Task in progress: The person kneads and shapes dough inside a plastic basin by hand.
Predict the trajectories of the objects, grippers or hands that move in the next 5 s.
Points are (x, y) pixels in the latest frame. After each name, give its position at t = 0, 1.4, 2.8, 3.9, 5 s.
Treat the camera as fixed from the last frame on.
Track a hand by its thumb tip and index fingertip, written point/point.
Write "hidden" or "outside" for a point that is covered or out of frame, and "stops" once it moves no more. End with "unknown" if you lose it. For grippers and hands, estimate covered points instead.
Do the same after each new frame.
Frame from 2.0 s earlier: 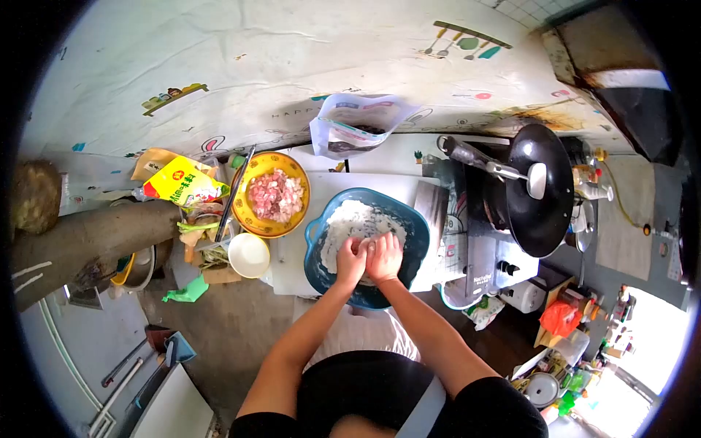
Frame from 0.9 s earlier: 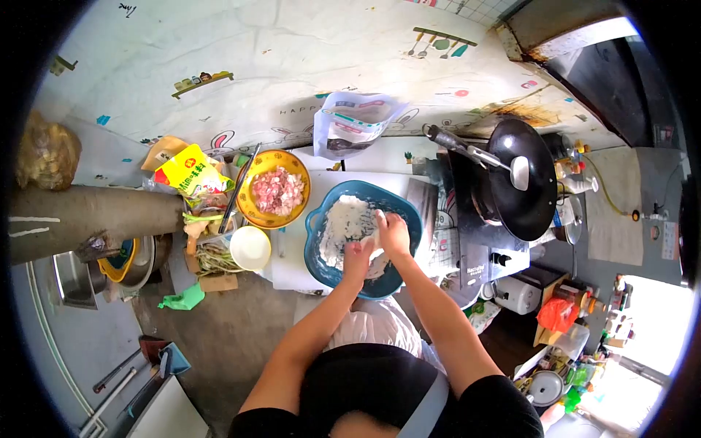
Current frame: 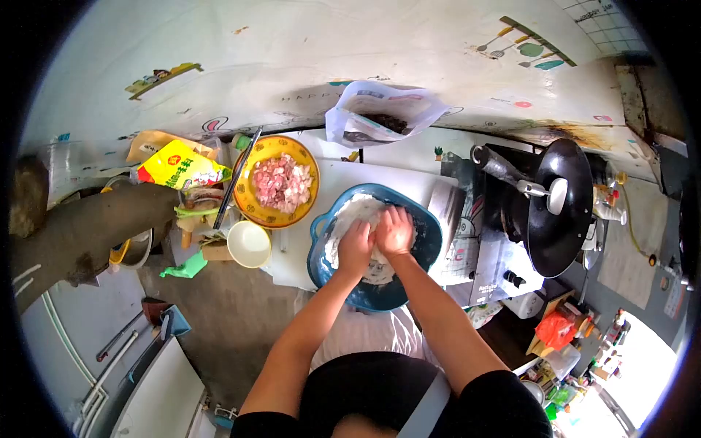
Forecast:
lump of white dough: (376, 234) (380, 249) (380, 239) (366, 255) (373, 252)
left hand: (374, 234)/(369, 229) (381, 264)/(362, 241) (379, 236)/(382, 226) (363, 255)/(358, 249) (375, 254)/(367, 243)
right hand: (380, 222)/(381, 216) (373, 219)/(373, 212) (380, 222)/(387, 221) (369, 242)/(377, 239) (387, 230)/(392, 235)

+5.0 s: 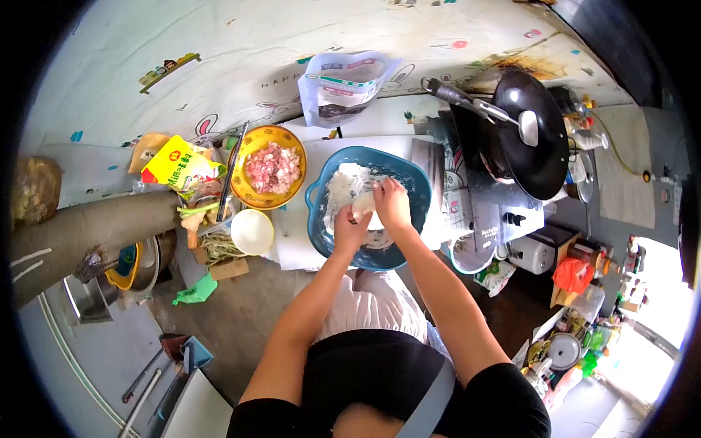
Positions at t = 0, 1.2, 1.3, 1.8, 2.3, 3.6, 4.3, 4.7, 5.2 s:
left hand: (371, 214)/(361, 207) (373, 228)/(365, 221) (369, 219)/(363, 217) (368, 222)/(356, 216) (365, 213)/(354, 205) (357, 207)/(353, 199) (362, 212)/(354, 209) (379, 227)/(366, 217) (359, 218)/(355, 211)
right hand: (375, 185)/(381, 190) (358, 176)/(362, 176) (359, 175)/(365, 177) (374, 205)/(378, 196) (364, 197)/(365, 190) (362, 201)/(368, 198) (371, 181)/(374, 181) (375, 186)/(388, 195) (367, 211)/(367, 203)

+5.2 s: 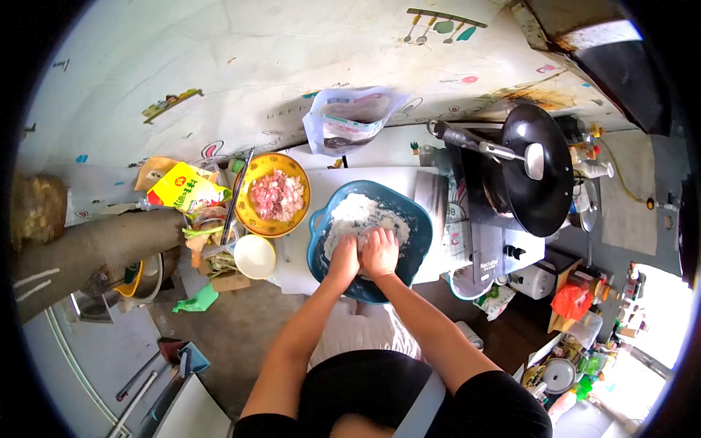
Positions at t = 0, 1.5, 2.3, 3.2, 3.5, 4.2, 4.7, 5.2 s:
lump of white dough: (361, 250) (357, 254) (367, 244) (362, 246) (366, 233) (363, 251) (357, 252) (369, 243)
left hand: (360, 249)/(356, 243) (360, 246)/(358, 245) (367, 252)/(363, 251) (358, 246)/(356, 234) (367, 244)/(361, 227) (361, 256)/(359, 238) (350, 240)/(360, 247) (359, 240)/(360, 238)
right hand: (368, 244)/(369, 236) (361, 245)/(369, 243) (377, 214)/(381, 216) (369, 231)/(376, 229) (378, 216)/(382, 213) (375, 227)/(381, 238) (360, 241)/(366, 239) (383, 215)/(385, 219)

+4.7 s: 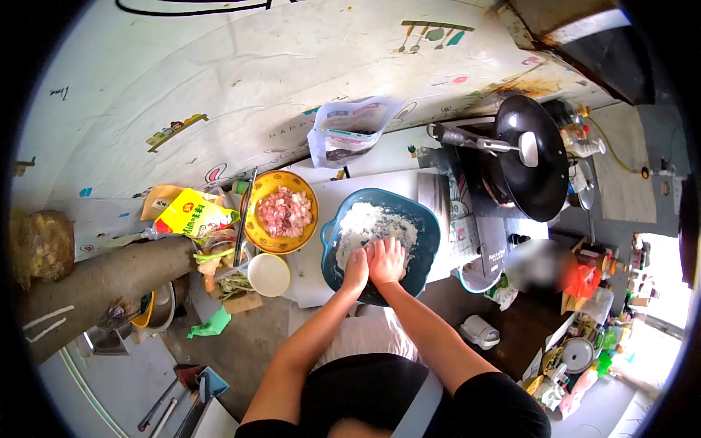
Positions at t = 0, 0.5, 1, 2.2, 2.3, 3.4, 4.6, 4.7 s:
lump of white dough: (369, 258) (380, 248) (384, 256) (388, 241) (389, 246) (367, 235) (377, 240) (380, 237)
left hand: (361, 248)/(372, 253) (370, 247)/(370, 245) (368, 254)/(378, 254) (379, 253)/(386, 252) (374, 252)/(381, 252) (364, 231)/(355, 227) (377, 242)/(369, 232) (378, 239)/(370, 230)
right hand: (371, 247)/(377, 245) (390, 220)/(392, 224) (398, 239)/(398, 246) (397, 212)/(392, 219) (403, 214)/(396, 223) (371, 212)/(376, 209) (390, 231)/(391, 225) (391, 228)/(390, 222)

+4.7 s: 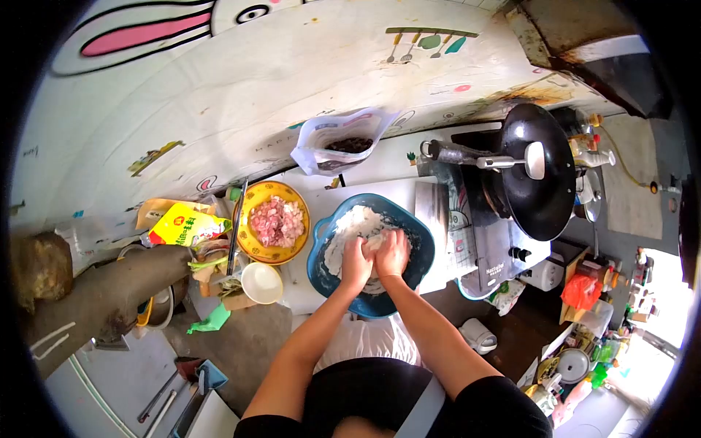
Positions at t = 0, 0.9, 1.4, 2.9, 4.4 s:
lump of white dough: (373, 249) (377, 266) (363, 264) (366, 252) (367, 254)
left hand: (372, 251)/(364, 241) (366, 257)/(373, 260) (362, 257)/(359, 260) (365, 255)/(359, 244) (365, 258)/(361, 251)
right hand: (385, 240)/(385, 234) (380, 237)/(386, 240) (368, 254)/(374, 250) (371, 244)/(376, 242) (369, 248)/(375, 243)

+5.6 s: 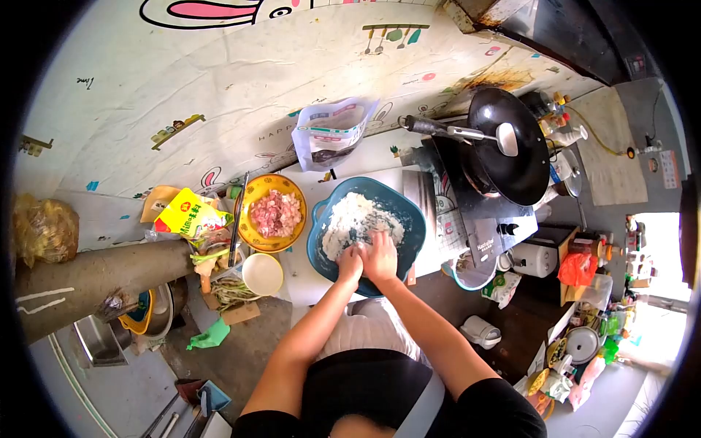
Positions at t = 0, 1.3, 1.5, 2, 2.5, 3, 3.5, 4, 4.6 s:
lump of white dough: (364, 254) (374, 245) (368, 248) (361, 236) (364, 235) (368, 243) (359, 241) (364, 234) (367, 253)
left hand: (355, 244)/(362, 250) (368, 251)/(358, 246) (370, 255)/(360, 247) (360, 243)/(356, 240) (371, 257)/(362, 248) (368, 253)/(356, 238) (359, 242)/(356, 238) (366, 245)/(355, 234) (360, 246)/(364, 253)
right hand: (360, 245)/(371, 232) (389, 207)/(379, 220) (378, 228)/(382, 235) (365, 223)/(371, 220) (366, 213)/(369, 213) (375, 215)/(379, 224) (361, 229)/(368, 228) (369, 214)/(373, 216) (370, 230)/(375, 237)

